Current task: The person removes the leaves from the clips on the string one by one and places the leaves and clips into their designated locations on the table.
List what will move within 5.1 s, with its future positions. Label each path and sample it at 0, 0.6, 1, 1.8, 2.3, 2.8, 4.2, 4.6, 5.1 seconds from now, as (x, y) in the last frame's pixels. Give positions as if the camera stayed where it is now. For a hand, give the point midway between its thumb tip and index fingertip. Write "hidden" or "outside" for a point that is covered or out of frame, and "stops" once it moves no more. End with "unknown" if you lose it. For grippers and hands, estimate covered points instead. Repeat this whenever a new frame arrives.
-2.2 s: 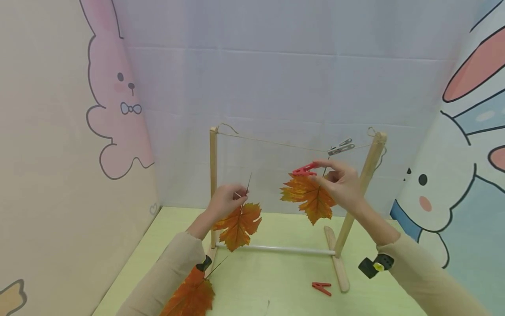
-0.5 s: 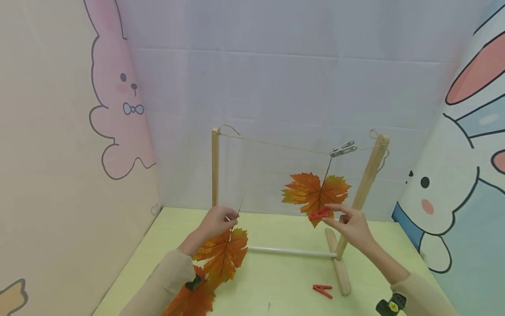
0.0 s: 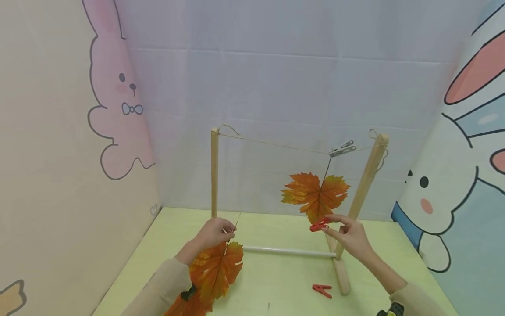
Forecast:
orange maple leaf: (218, 268) (218, 281) (217, 286) (220, 295) (220, 298) (221, 299) stops
red clothespin: (320, 226) (324, 237) (326, 239) (319, 251) (314, 259) (317, 263) (319, 270) stops
left hand: (233, 234) (235, 247) (234, 252) (234, 268) stops
right hand: (323, 223) (327, 235) (329, 239) (320, 251) (315, 258) (320, 262) (321, 268) (323, 272) (323, 274)

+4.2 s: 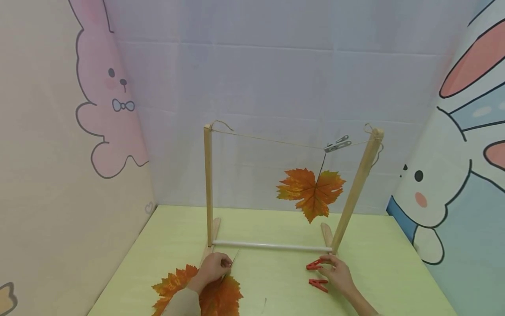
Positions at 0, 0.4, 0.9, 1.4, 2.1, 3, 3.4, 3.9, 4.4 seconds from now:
left hand: (230, 268) (229, 266) (230, 266) (230, 266) (231, 262) (233, 252) (235, 247) (237, 240) (239, 235)
right hand: (317, 264) (319, 267) (319, 269) (319, 270) (319, 269) (323, 262) (325, 259) (327, 252) (329, 243)

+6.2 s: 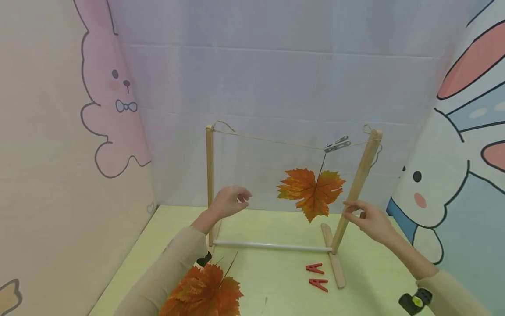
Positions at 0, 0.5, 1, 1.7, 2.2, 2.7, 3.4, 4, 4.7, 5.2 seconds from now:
left hand: (248, 201) (261, 184) (275, 175) (299, 169) (314, 167) (323, 169) stops
right hand: (342, 210) (340, 198) (340, 188) (340, 183) (339, 183) (339, 182) (342, 171) (353, 145) (346, 142) (345, 143)

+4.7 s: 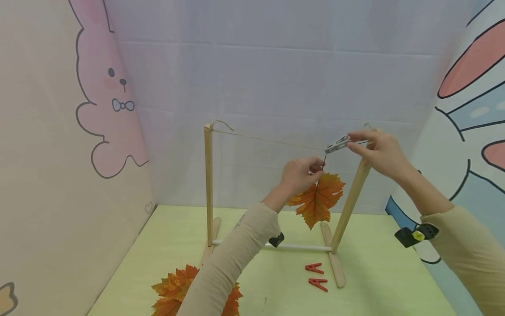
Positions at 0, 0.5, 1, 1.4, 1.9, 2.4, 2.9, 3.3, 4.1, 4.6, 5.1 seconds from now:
orange maple leaf: (317, 197) (318, 196) (317, 196) (316, 198) (309, 201) (297, 206) (289, 207) (281, 210) (272, 219) (264, 229) (258, 237)
gray clothespin: (338, 145) (337, 145) (338, 147) (342, 142) (342, 141) (337, 147) (334, 156) (332, 166) (326, 190) (324, 211) (322, 225)
left hand: (323, 170) (323, 169) (322, 170) (322, 172) (316, 174) (304, 178) (296, 180) (288, 182) (278, 190) (271, 199) (266, 208)
right hand: (347, 142) (345, 143) (348, 145) (356, 141) (356, 142) (349, 148) (345, 157) (342, 167) (335, 191) (331, 212) (329, 226)

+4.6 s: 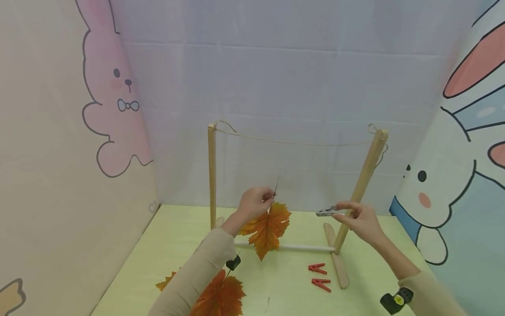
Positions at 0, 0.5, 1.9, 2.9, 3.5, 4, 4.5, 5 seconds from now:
orange maple leaf: (267, 228) (261, 237) (248, 267) (247, 292) (249, 300) stops
gray clothespin: (327, 212) (325, 225) (310, 251) (305, 264) (303, 268) (301, 272) (296, 278) (295, 279)
left hand: (274, 199) (268, 207) (256, 234) (252, 261) (254, 273) stops
right hand: (334, 212) (332, 226) (314, 251) (307, 266) (306, 269) (303, 272) (301, 281) (300, 283)

